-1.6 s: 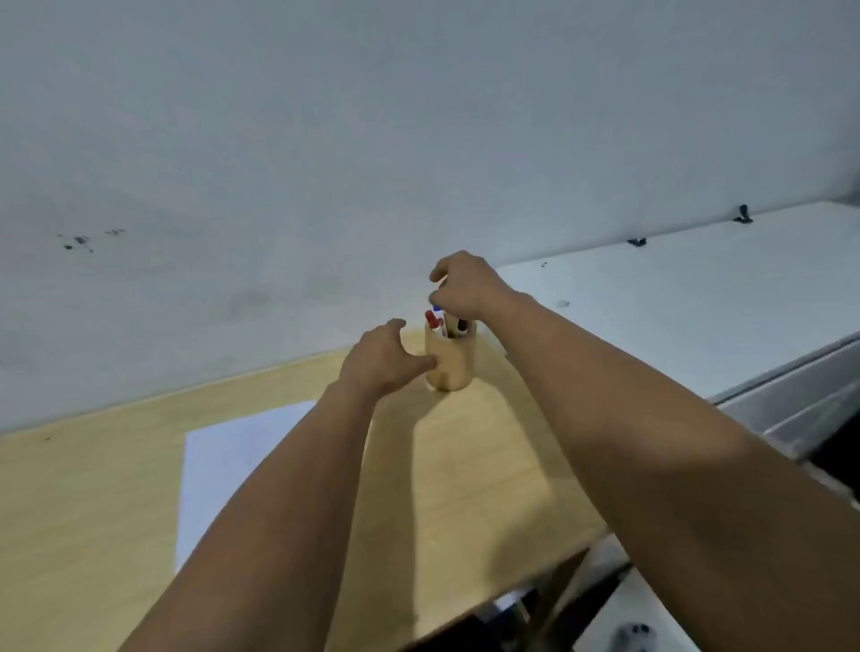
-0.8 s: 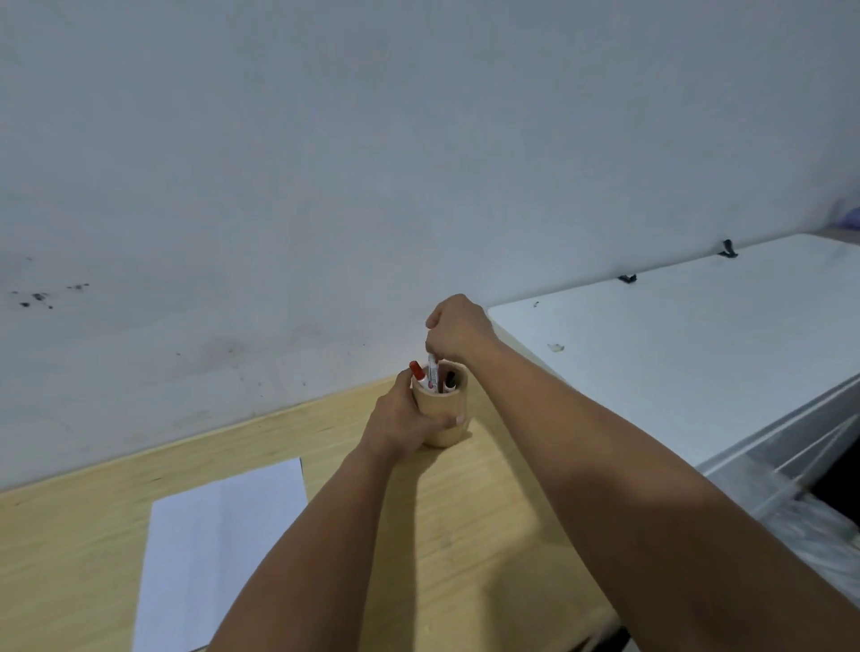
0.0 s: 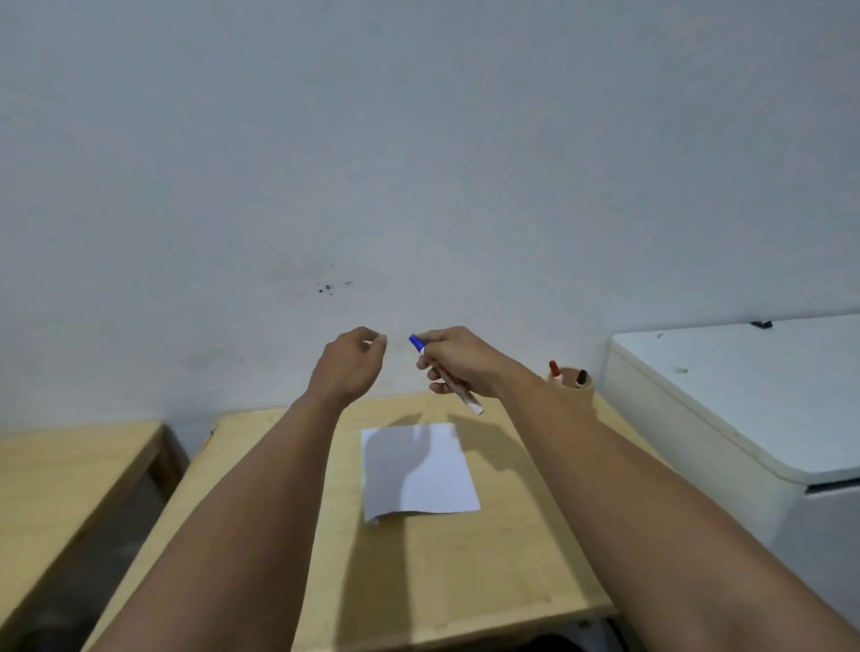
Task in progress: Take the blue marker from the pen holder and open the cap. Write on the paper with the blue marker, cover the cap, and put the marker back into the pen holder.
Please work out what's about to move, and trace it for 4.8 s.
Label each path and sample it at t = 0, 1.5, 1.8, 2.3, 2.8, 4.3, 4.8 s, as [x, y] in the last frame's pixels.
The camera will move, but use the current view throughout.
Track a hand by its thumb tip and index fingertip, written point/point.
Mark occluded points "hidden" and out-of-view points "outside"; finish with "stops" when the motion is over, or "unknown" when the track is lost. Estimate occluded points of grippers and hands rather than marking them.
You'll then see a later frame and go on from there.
blue marker: [447, 376] [416, 392] [407, 374] [392, 423] [384, 424] [406, 393] [396, 396]
blue marker cap: [417, 343] hidden [319, 452] [319, 452] [319, 452] [307, 445] [363, 385]
left hand: [383, 336]/[380, 341] [341, 444]/[325, 444] [367, 499]/[366, 463] [367, 499]/[365, 463] [367, 500]/[348, 464] [311, 446]/[312, 441] [360, 379]/[364, 381]
right hand: [425, 358]/[412, 353] [407, 371]/[416, 371] [404, 381]/[396, 366] [366, 415]/[371, 434] [359, 423]/[367, 437] [414, 402]/[419, 398] [412, 406]/[413, 399]

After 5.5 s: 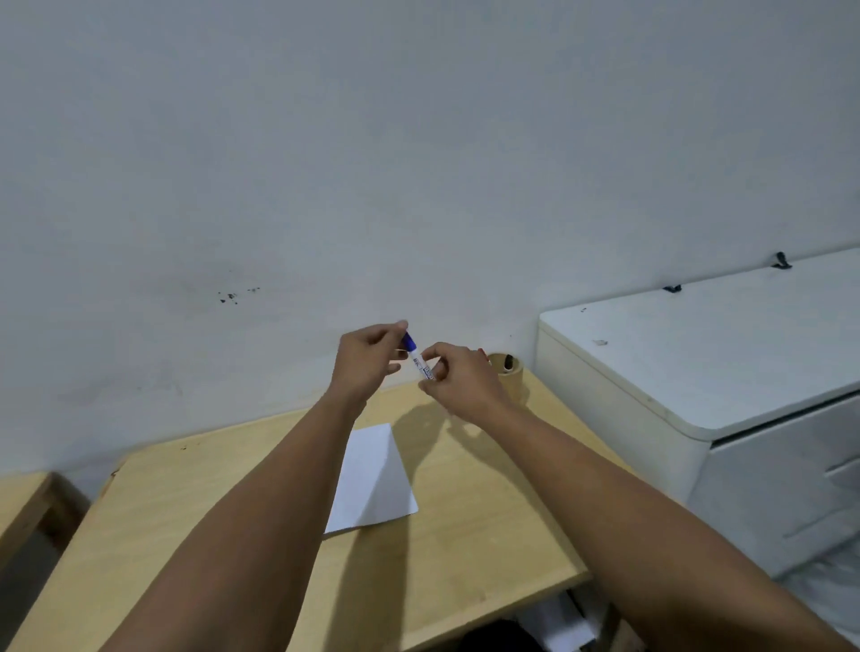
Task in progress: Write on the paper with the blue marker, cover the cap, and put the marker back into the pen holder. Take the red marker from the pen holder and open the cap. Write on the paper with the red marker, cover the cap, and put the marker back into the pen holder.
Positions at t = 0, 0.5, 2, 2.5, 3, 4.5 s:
blue marker: [421, 363] [499, 336] hidden [498, 369] stops
blue marker cap: [408, 341] [498, 305] hidden [498, 363] stops
red marker: [484, 354] [484, 354] [410, 340] [319, 379] [351, 377] [320, 436]
red marker cap: [482, 352] [482, 352] [384, 327] hidden hidden [232, 477]
left hand: [400, 325]/[408, 340] [502, 391]/[474, 352] [368, 317]/[380, 346] [225, 379]/[221, 429] [259, 471]/[230, 474] [308, 523]/[281, 478]
right hand: [424, 382]/[420, 365] [498, 338]/[495, 327] [399, 341]/[393, 342] [319, 388]/[316, 388] [351, 389]/[348, 385] [302, 436]/[306, 456]

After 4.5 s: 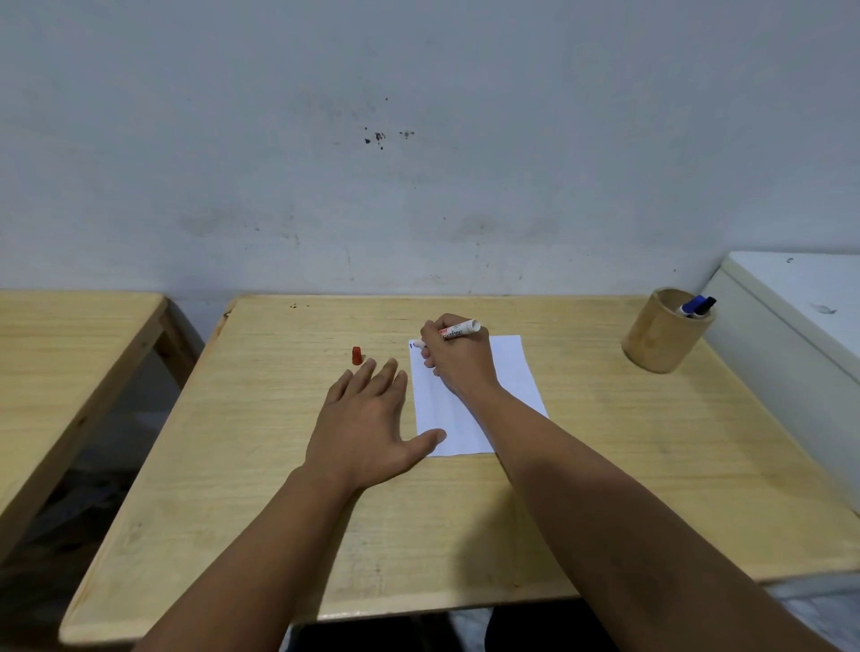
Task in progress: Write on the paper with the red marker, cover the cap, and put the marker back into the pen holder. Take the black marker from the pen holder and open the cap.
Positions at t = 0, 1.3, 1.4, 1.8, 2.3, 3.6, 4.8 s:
red marker: [449, 333] [472, 315] [477, 311] [520, 303] [608, 290] [672, 302] [672, 302]
red marker cap: [357, 355] [389, 312] [414, 294] [491, 288] hidden [676, 296] [676, 296]
black marker: [700, 311] [700, 311] [700, 311] [700, 311] [700, 311] [700, 309] [464, 294]
left hand: [439, 428]/[403, 368] [386, 304]/[390, 308] [409, 286]/[413, 290] [482, 277]/[482, 287] [619, 245]/[607, 258] [685, 347]/[661, 303] [436, 249]/[421, 306]
right hand: [429, 329]/[429, 351] [491, 326]/[491, 315] [494, 322]/[494, 313] [536, 316]/[536, 304] [606, 310]/[605, 288] [698, 312]/[690, 306] [455, 301]/[450, 305]

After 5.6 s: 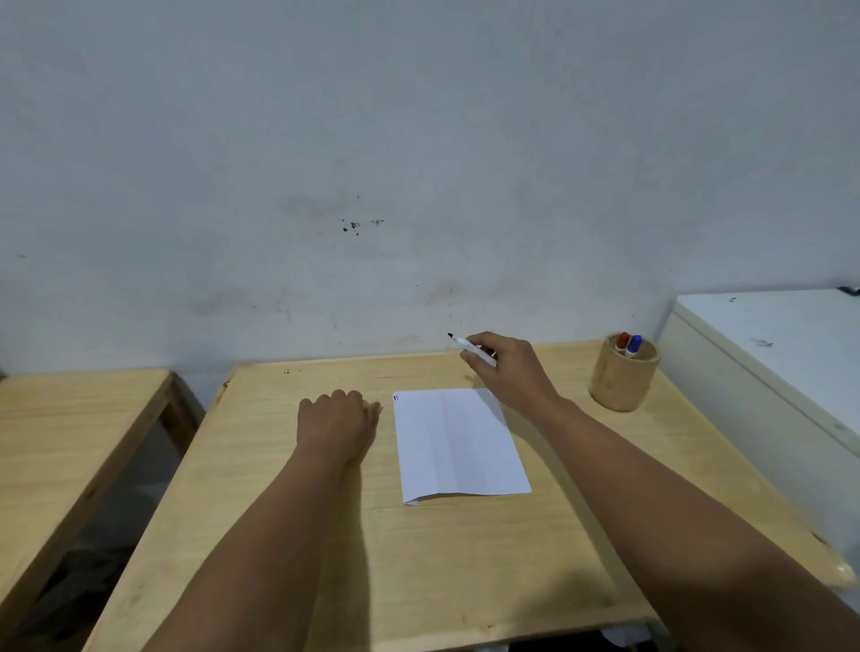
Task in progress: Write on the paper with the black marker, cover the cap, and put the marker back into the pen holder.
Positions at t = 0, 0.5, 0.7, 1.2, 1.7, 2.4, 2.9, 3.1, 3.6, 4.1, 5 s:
black marker: [474, 351] [484, 338] [474, 347] [436, 389] [431, 391] [444, 378] [466, 358] [467, 371] [500, 362] [518, 354] [647, 326]
black marker cap: hidden hidden [358, 416] [358, 416] [358, 416] [358, 416] [360, 412] [380, 387] [457, 343] [489, 341] [646, 314]
left hand: [373, 404]/[351, 412] [420, 447]/[404, 418] [423, 482]/[410, 439] [418, 477]/[382, 429] [419, 477]/[385, 432] [420, 480]/[384, 433] [367, 414]/[370, 415] [377, 380]/[385, 383] [456, 327]/[458, 337] [493, 325]/[490, 340] [642, 380]/[609, 335]
right hand: [468, 353]/[466, 350] [489, 333]/[475, 315] [449, 326]/[437, 347] [416, 386]/[412, 397] [411, 392]/[413, 406] [421, 369]/[425, 377] [479, 360]/[478, 361] [481, 386]/[480, 373] [512, 373]/[508, 364] [525, 366]/[524, 358] [629, 324]/[634, 323]

